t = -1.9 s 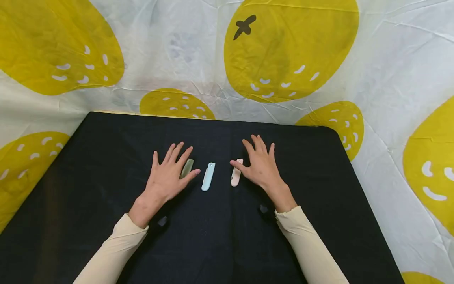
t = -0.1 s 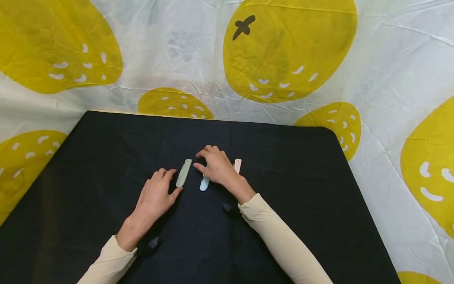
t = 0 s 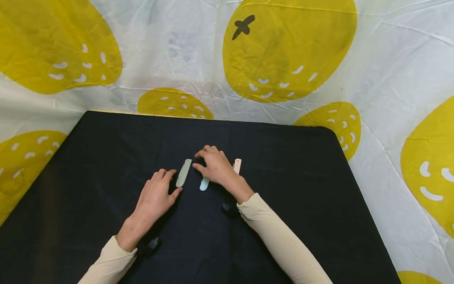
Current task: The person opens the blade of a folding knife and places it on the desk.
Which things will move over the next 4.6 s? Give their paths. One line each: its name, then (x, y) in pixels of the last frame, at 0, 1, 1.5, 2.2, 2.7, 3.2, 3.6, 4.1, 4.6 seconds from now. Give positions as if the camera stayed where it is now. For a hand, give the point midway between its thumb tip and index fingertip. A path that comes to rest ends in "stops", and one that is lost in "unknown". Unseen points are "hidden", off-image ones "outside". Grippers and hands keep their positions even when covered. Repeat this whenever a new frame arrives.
green folding knife: (184, 173) (184, 173) (183, 171) (180, 164) (175, 162) (174, 164) (174, 165) (177, 169) (177, 171)
left hand: (181, 181) (182, 183) (180, 179) (176, 166) (168, 159) (168, 159) (169, 158) (174, 158) (176, 160)
right hand: (197, 162) (192, 164) (196, 159) (197, 156) (191, 165) (189, 169) (186, 170) (182, 162) (183, 166)

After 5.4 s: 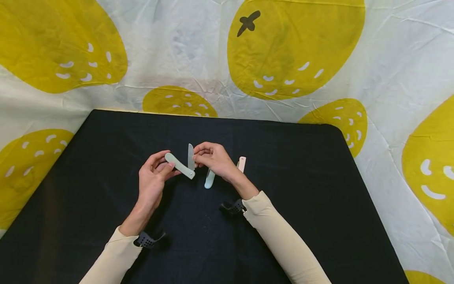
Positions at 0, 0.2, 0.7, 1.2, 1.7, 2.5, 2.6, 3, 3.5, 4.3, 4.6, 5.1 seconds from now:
green folding knife: (182, 168) (184, 167) (188, 173) (189, 175) (189, 170) (186, 166) (185, 166) (184, 164) (185, 165) (180, 168) stops
left hand: (176, 158) (177, 158) (185, 165) (186, 172) (182, 171) (178, 172) (178, 173) (177, 175) (178, 181) (175, 187) stops
right hand: (197, 156) (197, 155) (197, 158) (198, 159) (202, 151) (207, 149) (207, 149) (206, 149) (202, 144) (191, 149) stops

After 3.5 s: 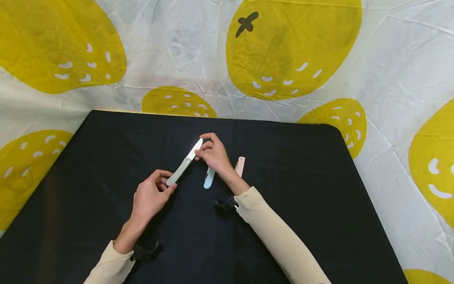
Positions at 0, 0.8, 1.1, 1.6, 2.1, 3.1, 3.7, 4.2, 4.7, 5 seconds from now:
green folding knife: (184, 165) (179, 168) (179, 169) (179, 171) (187, 150) stops
light blue folding knife: (209, 177) (209, 177) (209, 177) (209, 177) (209, 177) (209, 177) (210, 174) (208, 163) (201, 162) (199, 163)
left hand: (176, 181) (174, 187) (174, 188) (174, 188) (180, 184) (206, 183) (209, 184) (203, 172) (196, 161) (194, 157)
right hand: (201, 144) (190, 149) (189, 150) (189, 152) (194, 149) (217, 158) (218, 161) (222, 153) (217, 158) (213, 166)

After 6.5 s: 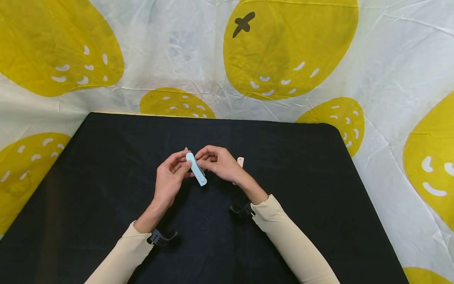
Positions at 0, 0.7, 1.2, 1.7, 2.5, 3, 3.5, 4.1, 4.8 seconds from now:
light blue folding knife: (196, 170) (199, 171) (199, 169) (200, 172) (198, 172) (202, 175) (205, 176) (206, 171) (204, 170)
left hand: (194, 157) (197, 160) (196, 158) (198, 159) (191, 160) (198, 167) (200, 173) (197, 173) (195, 174)
right hand: (200, 161) (202, 161) (205, 158) (205, 164) (209, 159) (211, 160) (213, 161) (217, 152) (218, 150)

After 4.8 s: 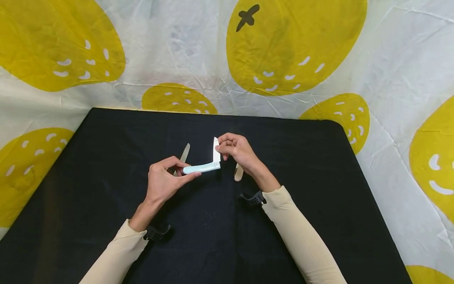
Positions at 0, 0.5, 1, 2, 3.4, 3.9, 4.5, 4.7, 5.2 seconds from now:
light blue folding knife: (206, 167) (205, 162) (202, 156) (205, 157) (203, 163) stops
left hand: (198, 171) (194, 170) (192, 169) (195, 176) (198, 182) (198, 185) (201, 184) (204, 181) (218, 181)
right hand: (220, 146) (223, 142) (224, 141) (220, 136) (214, 143) (213, 148) (214, 148) (217, 147) (233, 148)

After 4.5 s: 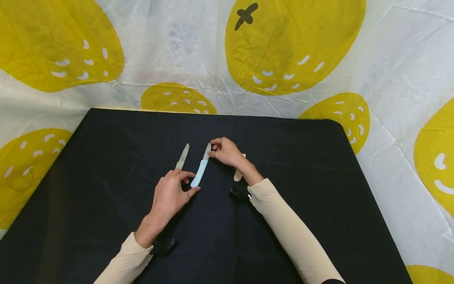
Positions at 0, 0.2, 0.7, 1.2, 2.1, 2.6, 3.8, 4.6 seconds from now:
pink folding knife: (238, 175) (238, 175) (238, 175) (238, 175) (241, 168) (240, 167) (230, 154) (220, 159)
left hand: (200, 184) (203, 181) (217, 181) (230, 180) (238, 181) (237, 179) (223, 157) (217, 151)
right hand: (213, 147) (216, 147) (232, 148) (240, 153) (246, 160) (246, 161) (246, 149) (230, 167)

